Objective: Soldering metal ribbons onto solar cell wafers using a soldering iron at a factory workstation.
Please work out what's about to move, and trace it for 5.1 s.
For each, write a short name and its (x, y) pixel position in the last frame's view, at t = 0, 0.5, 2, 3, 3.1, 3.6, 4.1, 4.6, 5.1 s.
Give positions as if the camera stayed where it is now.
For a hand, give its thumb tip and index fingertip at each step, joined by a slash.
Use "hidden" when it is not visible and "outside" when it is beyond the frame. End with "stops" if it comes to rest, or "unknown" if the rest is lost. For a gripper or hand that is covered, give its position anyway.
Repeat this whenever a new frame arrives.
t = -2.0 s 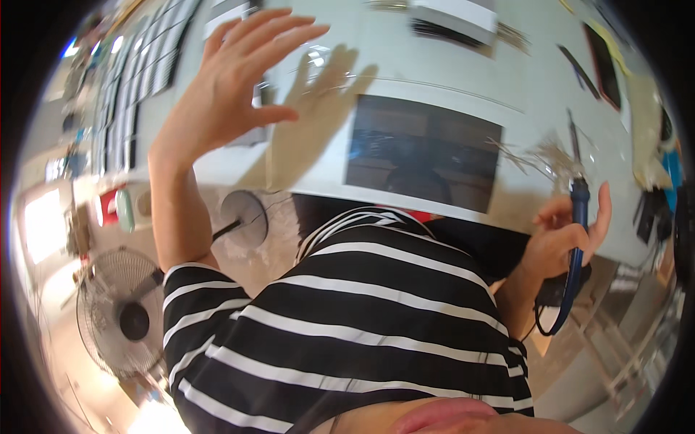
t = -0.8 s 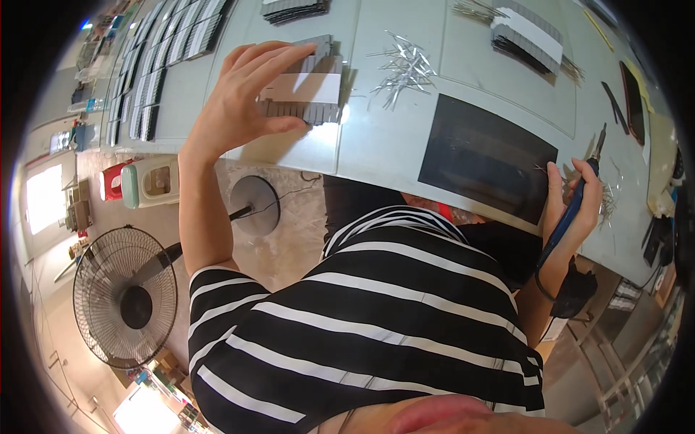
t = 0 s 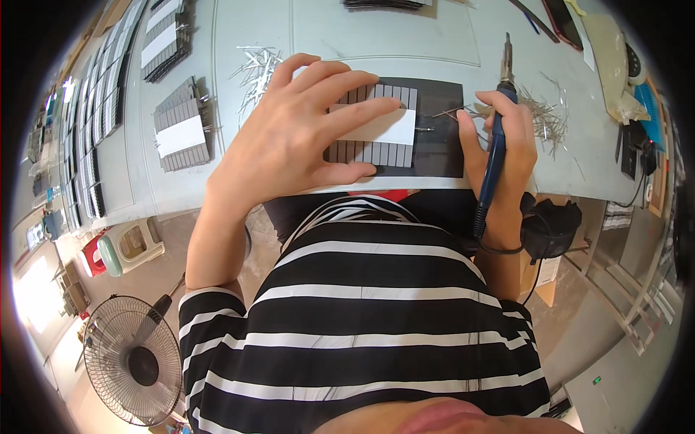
blue soldering iron: (505, 98) (502, 99) (501, 158) (522, 231) (530, 237) (520, 259) (542, 267) (548, 266) (568, 186)
gray solar cell with white strip: (371, 126) (386, 117) (384, 123) (378, 146) stops
left hand: (362, 166)/(395, 101) (373, 160)/(390, 109) (387, 162)/(409, 135) (394, 119)/(408, 106) (389, 111)/(404, 101) (422, 260)/(430, 229) (416, 221)/(413, 212) (391, 207)/(378, 202) (388, 213)/(372, 195)
right hand: (464, 114)/(479, 95) (452, 113)/(476, 95) (505, 146)/(526, 166) (537, 214)/(539, 245) (546, 221)/(547, 254) (539, 250)/(529, 268) (561, 263)/(550, 280) (554, 288)/(570, 251) (547, 184)/(552, 173)

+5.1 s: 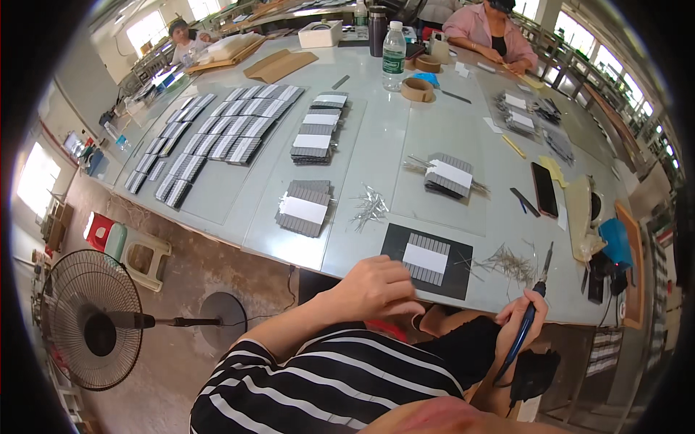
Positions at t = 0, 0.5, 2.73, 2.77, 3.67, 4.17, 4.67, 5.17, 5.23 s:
blue soldering iron: (536, 295) (501, 237) (504, 273) (504, 274) (506, 276) (504, 275) (502, 274) stops
gray solar cell with white strip: (426, 258) (428, 241) (436, 247) stops
left hand: (416, 310)/(410, 294) (417, 282)/(441, 241) (427, 282)/(446, 246) (427, 282)/(446, 247) (428, 284)/(443, 257) unknown
right hand: (522, 297)/(526, 290) (467, 256)/(482, 242) (504, 275)/(517, 267) (504, 275)/(517, 267) (514, 270)/(519, 275) (513, 269)/(517, 274) (508, 266)/(518, 274) stops

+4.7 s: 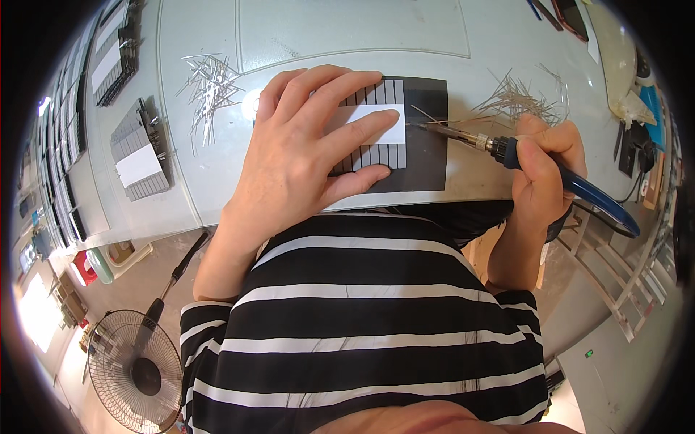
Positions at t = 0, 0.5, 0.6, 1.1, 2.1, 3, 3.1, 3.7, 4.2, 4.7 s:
blue soldering iron: (507, 152) (500, 158) (500, 158) (527, 161) (465, 153) (427, 141) (427, 141) (423, 142) (416, 139) (443, 143)
thin metal ribbon: hidden hidden hidden hidden (297, 101) hidden hidden (303, 105) (304, 130) (304, 130)
right hand: (519, 140)/(537, 159) (512, 148)/(531, 165) (513, 147)/(531, 164) (546, 149)/(553, 166) (484, 135)/(500, 155) (436, 123)/(464, 140) (435, 121)/(463, 140) (432, 122)/(463, 143) (422, 119)/(453, 140) (452, 125)/(477, 143)

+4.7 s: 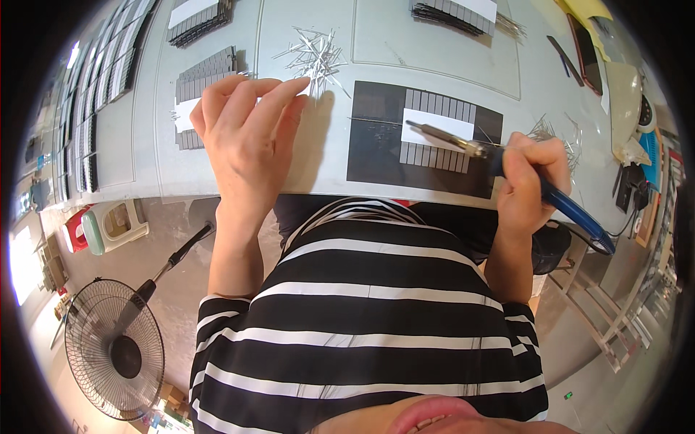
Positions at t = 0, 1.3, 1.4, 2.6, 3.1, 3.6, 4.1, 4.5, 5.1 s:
blue soldering iron: (496, 159) (479, 155) (478, 154) (479, 151) (490, 159) (529, 154) (524, 154) (538, 145) (534, 160)
gray solar cell with white strip: (438, 130) (438, 130) (438, 130) (438, 130) (438, 130) (435, 128) (406, 143) (406, 161) (458, 12)
thin metal ribbon: (486, 145) (486, 145) (486, 145) (486, 145) (486, 145) (483, 140) (457, 152) (459, 157) hidden
left hand: (297, 104)/(307, 81) (381, 159)/(380, 130) (381, 160)/(380, 131) (379, 157)/(372, 122) (374, 158)/(366, 129) (436, 184)/(440, 116) (393, 191)/(417, 122) (371, 185)/(420, 121) (406, 35)/outside
right hand: (505, 147)/(521, 162) (488, 141)/(509, 160) (487, 141)/(508, 160) (486, 139)/(506, 155) (503, 146)/(521, 162) (523, 155)/(543, 153) (518, 154)/(536, 154) (536, 148)/(550, 148) (538, 165)/(547, 164)

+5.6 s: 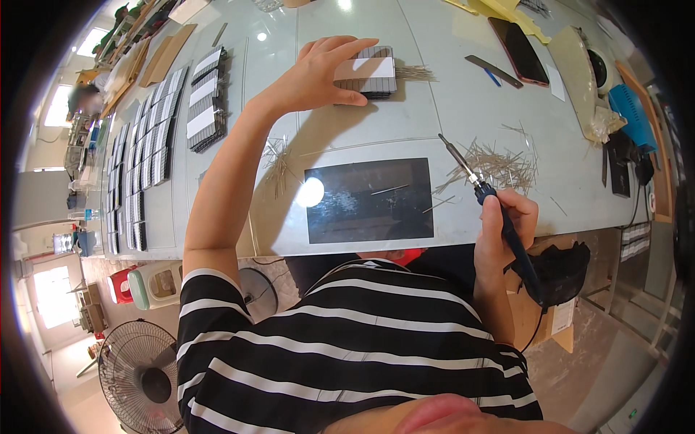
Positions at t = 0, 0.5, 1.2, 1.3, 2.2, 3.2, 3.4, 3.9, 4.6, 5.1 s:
blue soldering iron: (486, 195) (485, 190) (523, 185) (522, 176) (449, 150) (474, 155) (465, 169) (467, 160) (481, 193) (490, 211)
gray solar cell with white strip: (365, 69) (352, 77) (352, 77) (352, 77) hidden hidden hidden hidden hidden hidden
gray solar cell with white strip: hidden hidden (225, 197) (223, 197) (344, 202) (363, 198) stops
thin metal ribbon: (391, 189) (391, 189) (391, 189) (391, 189) (389, 191) (409, 194) (404, 197) (405, 196) (415, 197) (415, 197)
left hand: (361, 98)/(379, 43) (347, 103)/(365, 47) (231, 218)/(228, 165) (232, 217)/(227, 166) (350, 236)/(364, 189) (370, 239)/(377, 196) (379, 240)/(386, 205) (380, 233)/(385, 204) (378, 236)/(387, 202) (378, 235)/(390, 176)
right hand: (484, 198)/(503, 194) (485, 196)/(504, 187) (544, 213)/(535, 167) (522, 198)/(531, 162) (408, 182)/(423, 163) (427, 192)/(444, 168) (418, 195)/(440, 177) (421, 190)/(444, 168) (500, 228)/(498, 175) (490, 213)/(503, 196)

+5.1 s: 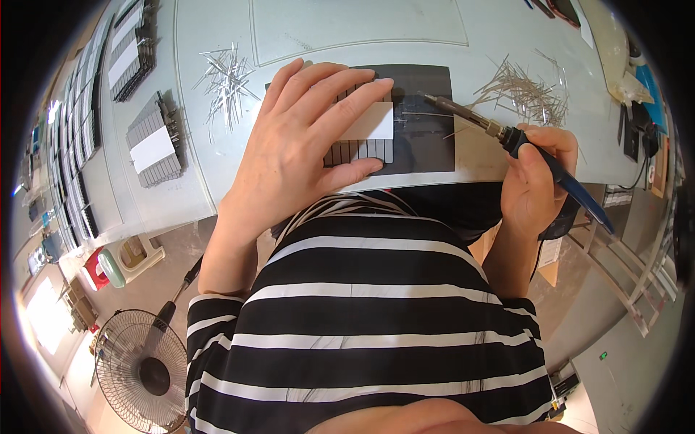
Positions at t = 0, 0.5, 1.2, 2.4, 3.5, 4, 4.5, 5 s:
blue soldering iron: (517, 143) (518, 140) (520, 141) (510, 146) (508, 144) (516, 147) (504, 141) (499, 134)
gray solar cell with white strip: (352, 122) (353, 119) (352, 137) (360, 118) (361, 119) stops
left hand: (370, 162)/(389, 85) (373, 170)/(383, 88) (365, 190)/(383, 95) (372, 172)/(387, 125) (376, 170)/(389, 123) stops
right hand: (517, 147)/(533, 129) (522, 146)/(534, 123) (533, 148)/(537, 122) (515, 149)/(536, 145) (513, 138)/(535, 141) (524, 143)/(539, 146) (511, 132)/(531, 138) (505, 117)/(531, 130)

